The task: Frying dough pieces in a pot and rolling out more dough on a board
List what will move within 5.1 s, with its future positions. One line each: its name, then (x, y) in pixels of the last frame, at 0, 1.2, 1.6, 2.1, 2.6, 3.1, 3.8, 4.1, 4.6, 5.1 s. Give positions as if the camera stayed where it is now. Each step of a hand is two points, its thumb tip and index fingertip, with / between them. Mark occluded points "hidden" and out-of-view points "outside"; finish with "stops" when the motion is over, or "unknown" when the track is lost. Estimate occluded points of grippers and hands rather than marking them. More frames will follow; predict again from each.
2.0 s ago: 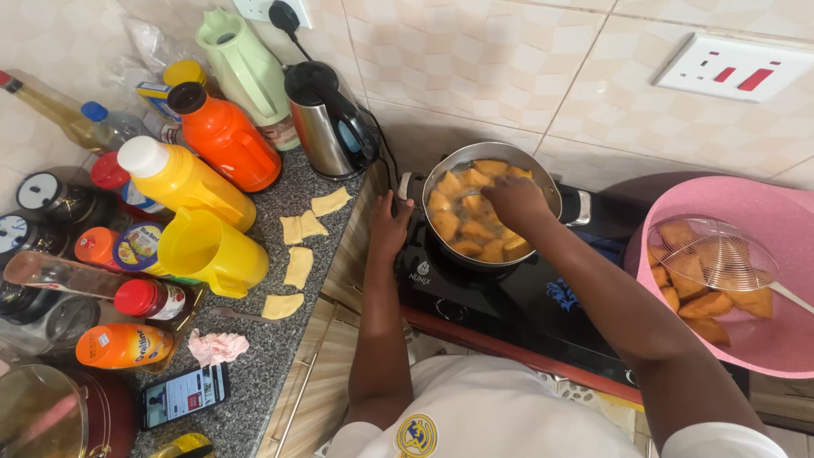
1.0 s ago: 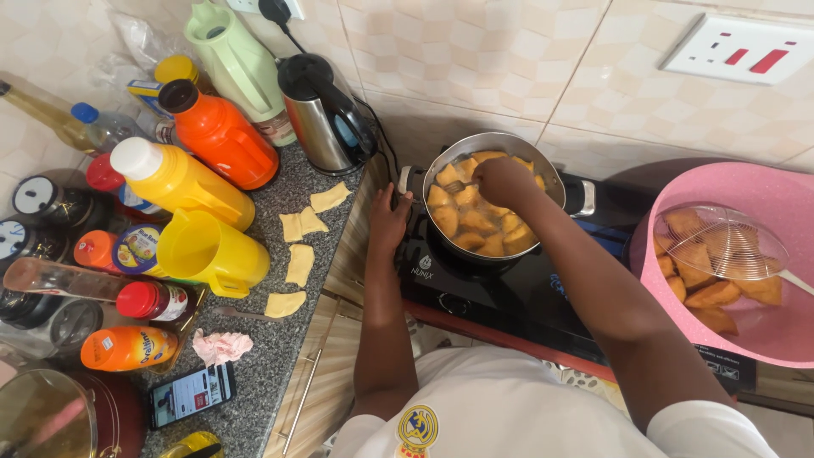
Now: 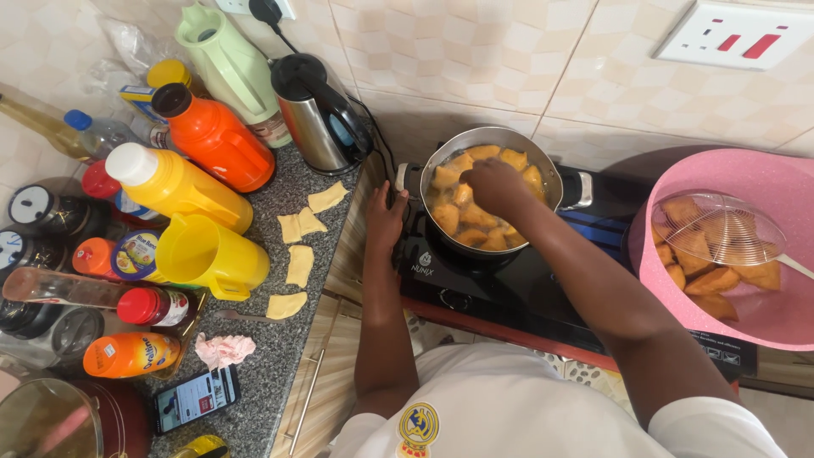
metal fork: hidden (548, 216) (542, 207) (535, 195) (526, 189) (515, 200) (476, 188) (501, 193) (542, 201) (544, 195)
right hand: (475, 180)/(465, 182) (541, 160)/(547, 163) (532, 172)/(536, 176) (547, 201)/(542, 199) (545, 200)/(540, 201) (528, 203)/(526, 204) (490, 196)/(482, 196) (495, 190)/(487, 194) (563, 188)/(568, 192) (558, 190)/(562, 195)

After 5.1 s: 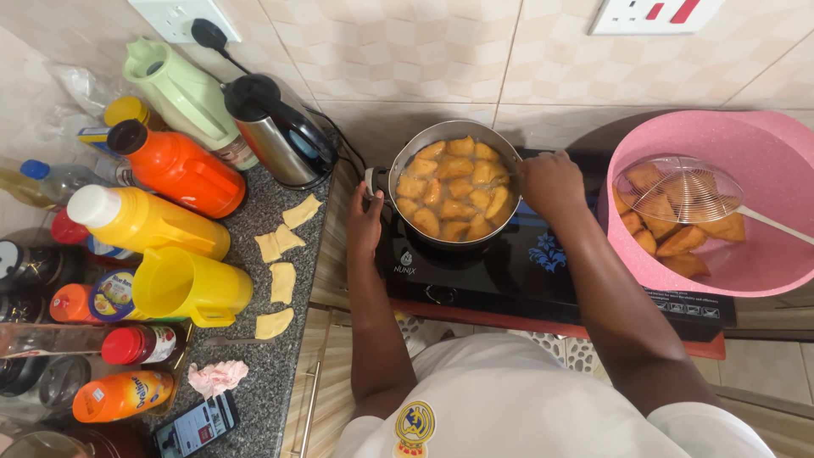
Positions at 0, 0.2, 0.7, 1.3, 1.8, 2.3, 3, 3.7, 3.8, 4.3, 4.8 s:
metal fork: (511, 177) (513, 188) (507, 182) (509, 189) (516, 192) (495, 193) (510, 221) (526, 191) (521, 189) (512, 170) (502, 166)
right hand: (524, 170)/(529, 175) (516, 187)/(531, 190) (522, 181)/(524, 182) (521, 195)/(513, 195) (534, 195)/(531, 194) (507, 199)/(504, 202) (525, 221)/(523, 223) (541, 182)/(539, 184) (537, 184)/(536, 186) (525, 173)/(528, 173) (518, 171)/(515, 169)

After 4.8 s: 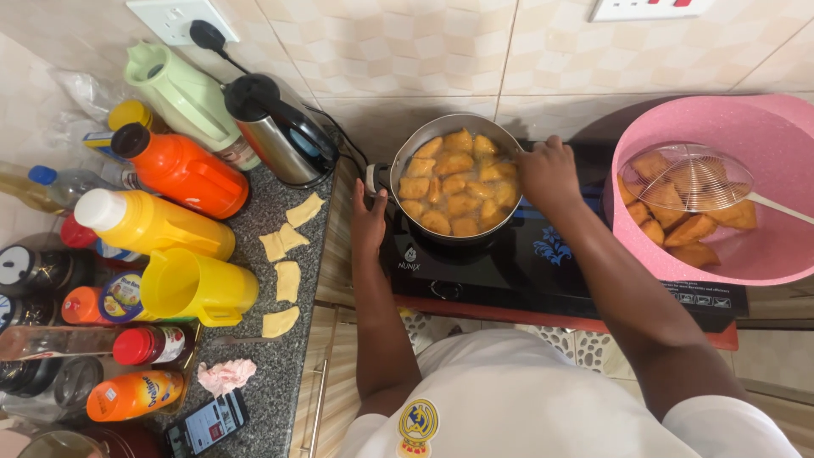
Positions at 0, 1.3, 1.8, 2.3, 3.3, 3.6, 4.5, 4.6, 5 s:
metal fork: (506, 159) (474, 138) (465, 145) (479, 157) (493, 158) (485, 160) (489, 152) (491, 154) (481, 194)
right hand: (522, 164)/(519, 162) (496, 153)/(488, 147) (482, 150)/(473, 147) (492, 168)/(485, 165) (504, 169)/(501, 165) (500, 173)/(495, 168) (511, 173)/(504, 162) (513, 175)/(507, 164) (497, 197)/(490, 193)

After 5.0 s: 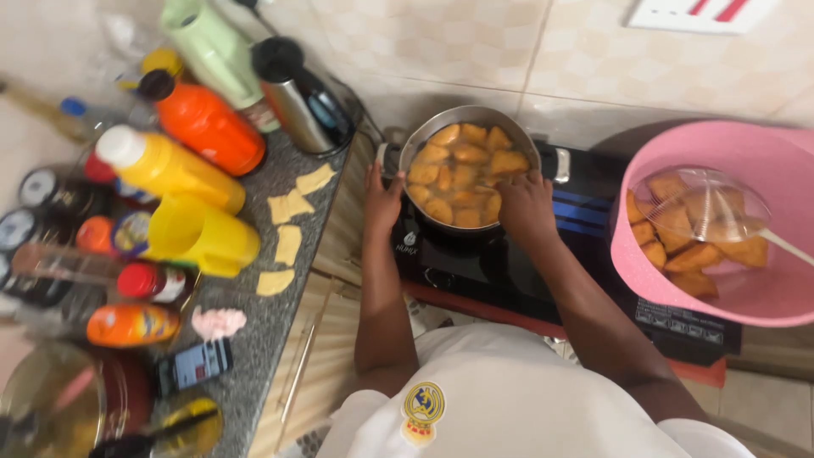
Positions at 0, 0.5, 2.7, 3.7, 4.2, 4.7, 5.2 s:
metal fork: (488, 188) (502, 181) hidden hidden hidden hidden (429, 354)
left hand: (402, 173)/(376, 162) (398, 192)/(366, 185) (402, 315)/(383, 312) (430, 358)/(414, 358) (435, 353)/(424, 348) outside outside
right hand: (503, 194)/(498, 190) (522, 191)/(515, 183) unknown

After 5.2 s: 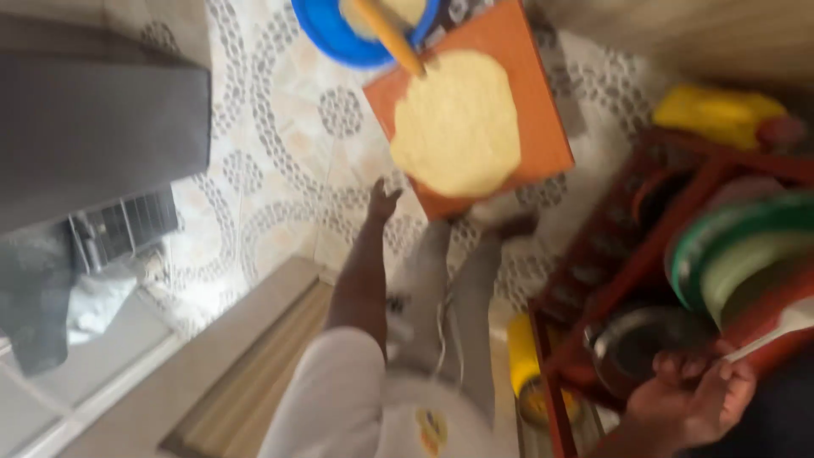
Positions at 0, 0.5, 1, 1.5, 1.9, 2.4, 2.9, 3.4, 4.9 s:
metal fork: (767, 336) (624, 234) (601, 231) (591, 231) (580, 230) (578, 237) (569, 246) (563, 243) outside
left hand: (406, 183)/(380, 169) (402, 158)/(387, 146) (412, 152)/(374, 143) (411, 139)/(378, 130) (425, 129)/(392, 112) (440, 138)/(407, 112) (400, 142)/(376, 137) (428, 127)/(391, 111) (458, 245)/(479, 237)
right hand: (730, 364)/(720, 355) (609, 253)/(602, 253) (590, 265)/(583, 256) (586, 262)/(579, 258) (578, 264)/(573, 258) (578, 268)/(574, 262) (571, 279)/(568, 271) (566, 276)/(562, 265) outside

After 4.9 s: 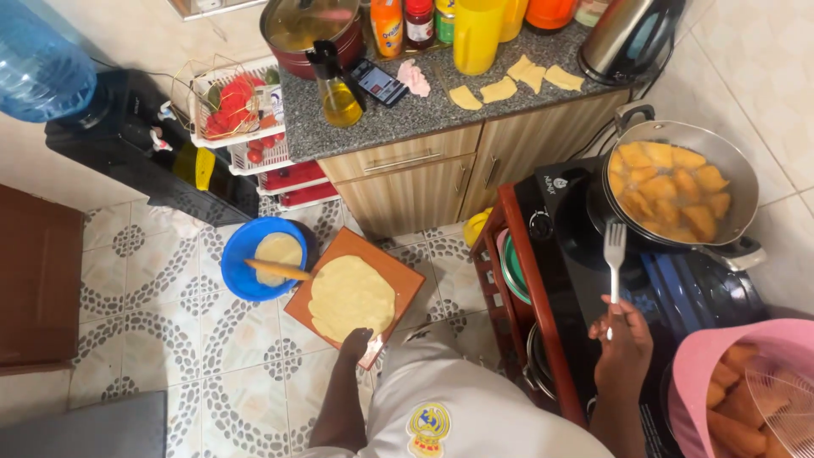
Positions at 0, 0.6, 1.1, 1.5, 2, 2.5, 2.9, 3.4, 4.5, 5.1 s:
metal fork: (614, 270) (730, 178) (720, 224) (708, 233) (699, 207) (725, 213) (710, 213) (738, 156) (625, 285) (648, 289)
wire skimmer with mint green handle: (786, 405) (786, 405) (786, 405) (786, 405) (786, 405) (786, 405) (786, 405) (786, 405) (807, 417) outside
left hand: (371, 334)/(380, 321) (460, 190)/(456, 205) (547, 140)/(546, 161) (531, 133)/(533, 141) (635, 86)/(620, 79) (630, 97)/(630, 98) (632, 95)/(630, 93) (707, 178)/(658, 198) (613, 284)/(608, 293) (611, 287)/(638, 279)
right hand: (615, 308)/(606, 297) (716, 211)/(708, 209) (737, 238)/(737, 242) (725, 239)/(724, 238) (706, 221)/(703, 226) (714, 223)/(718, 228) (706, 224)/(707, 222) (693, 193)/(705, 186) outside outside

